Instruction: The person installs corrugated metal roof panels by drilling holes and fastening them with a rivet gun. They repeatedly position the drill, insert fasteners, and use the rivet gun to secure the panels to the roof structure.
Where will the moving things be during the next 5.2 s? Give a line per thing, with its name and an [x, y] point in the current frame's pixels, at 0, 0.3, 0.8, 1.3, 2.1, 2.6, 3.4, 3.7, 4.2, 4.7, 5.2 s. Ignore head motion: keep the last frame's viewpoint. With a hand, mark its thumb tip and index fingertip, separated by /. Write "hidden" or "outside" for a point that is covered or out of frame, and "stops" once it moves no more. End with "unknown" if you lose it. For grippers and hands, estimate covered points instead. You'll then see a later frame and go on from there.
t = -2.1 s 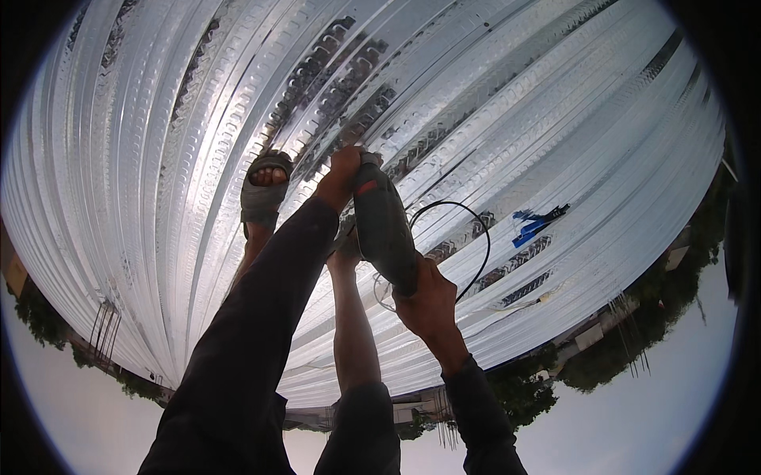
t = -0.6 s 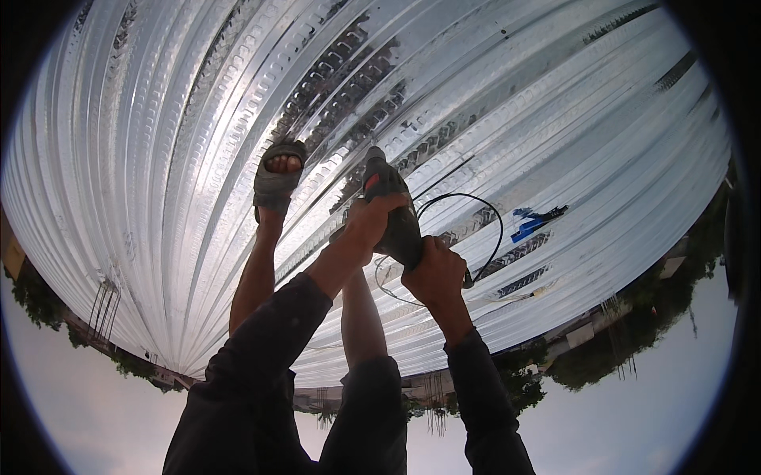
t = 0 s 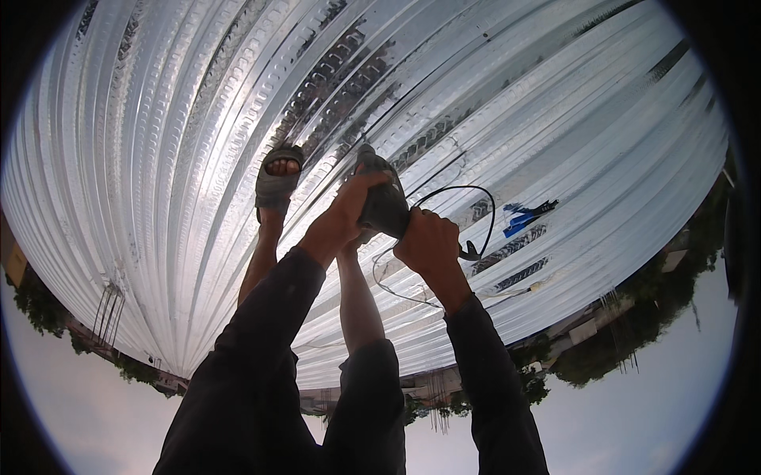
dark corded electric drill: [382, 198] [383, 196] [376, 259] [405, 357] [352, 379] [433, 374] [477, 356] [487, 351] [479, 365] [421, 414] [382, 419]
left hand: [384, 175]/[389, 183] [377, 173]/[388, 180] [332, 236]/[352, 247] [160, 241]/[154, 230] [459, 338]/[445, 321] [565, 311]/[558, 303] [589, 246]/[593, 242] [591, 236]/[591, 234] [596, 329]/[596, 325] [647, 363]/[646, 360] [522, 417]/[522, 393]
right hand: [409, 241]/[413, 230] [414, 228]/[417, 219] [386, 304]/[397, 292] [379, 379]/[384, 371] [344, 385]/[338, 385] [424, 387]/[419, 387] [480, 373]/[475, 370] [494, 367]/[486, 366] [474, 375]/[472, 373] [413, 422]/[409, 418] [370, 427]/[367, 421]

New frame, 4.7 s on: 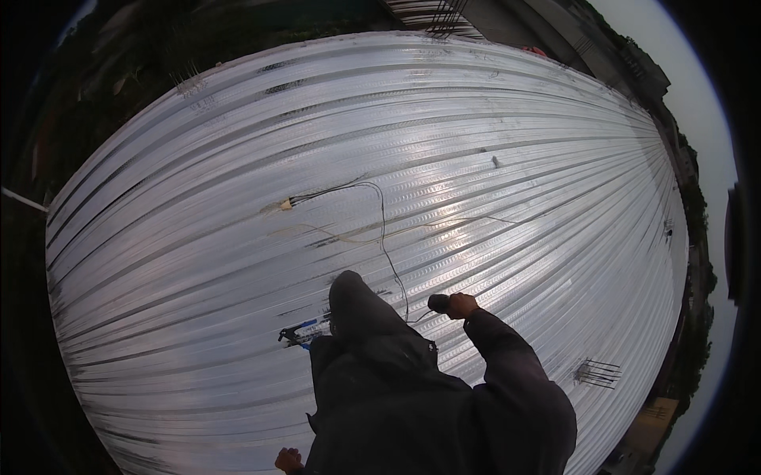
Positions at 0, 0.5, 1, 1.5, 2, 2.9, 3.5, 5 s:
dark corded electric drill: [441, 304] [472, 319] [515, 336] [534, 339] [551, 381] [518, 365] [466, 381] [459, 380]
left hand: [283, 439]/[286, 440] [349, 437]/[348, 435] [394, 448]/[390, 445] [472, 470]/[470, 467] [501, 401]/[500, 397] [481, 382]/[481, 378] [437, 382]/[438, 379] [441, 384]/[442, 381]
right hand: [450, 313]/[453, 308] [483, 328]/[485, 322] [522, 342]/[526, 333] [546, 347]/[546, 337] [567, 381]/[560, 374] [535, 362]/[521, 364] [482, 378]/[468, 378] [472, 374]/[464, 373]

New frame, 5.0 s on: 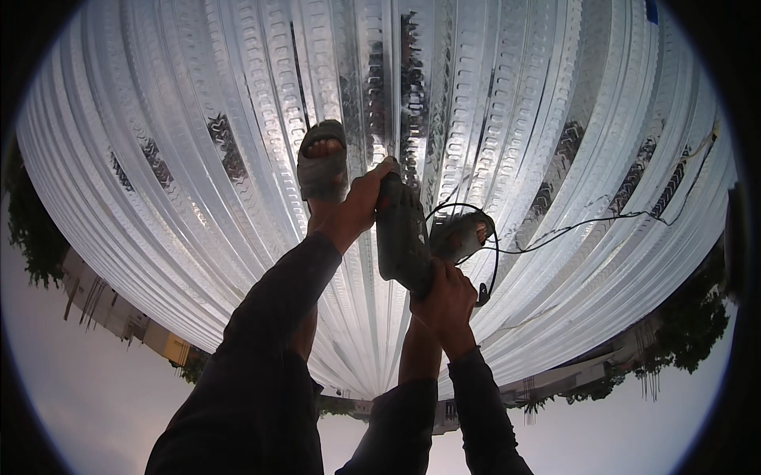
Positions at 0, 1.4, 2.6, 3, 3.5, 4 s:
dark corded electric drill: [402, 235] [398, 214] [389, 202] [430, 275] [586, 362] [665, 294]
left hand: [397, 173]/[396, 173] [405, 196]/[399, 181] [381, 175]/[402, 179] [421, 271]/[435, 273] [570, 387]/[576, 354] [657, 331]/[666, 275]
right hand: [420, 285]/[431, 263] [430, 250]/[433, 242] [420, 231]/[422, 227] [453, 322]/[460, 307] [550, 423]/[556, 395] [639, 345]/[636, 337]

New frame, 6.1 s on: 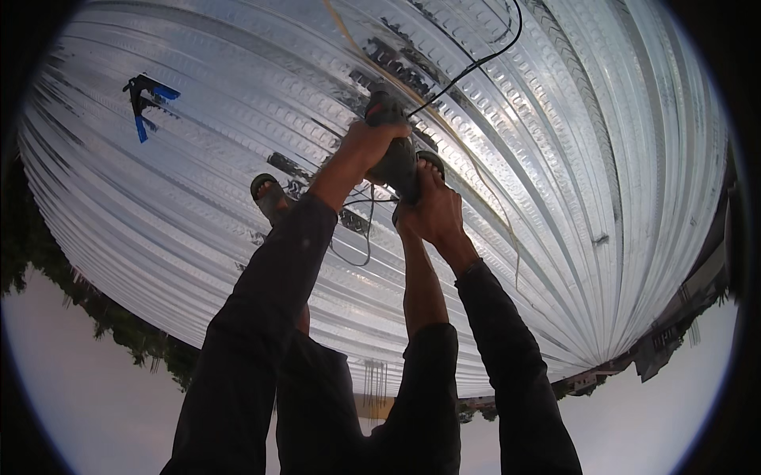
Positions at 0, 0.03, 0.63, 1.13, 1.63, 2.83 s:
dark corded electric drill: [394, 152] [392, 151] [391, 145] [390, 133] [391, 138] [403, 138]
left hand: [406, 128]/[393, 142] [407, 127]/[394, 141] [404, 123]/[390, 138] [397, 105]/[396, 121] [396, 112]/[396, 128] [405, 116]/[407, 130]
right hand: [407, 199]/[416, 170] [408, 197]/[417, 167] [407, 195]/[415, 163] [416, 181]/[423, 168] [416, 184]/[423, 170] [436, 181]/[434, 161]

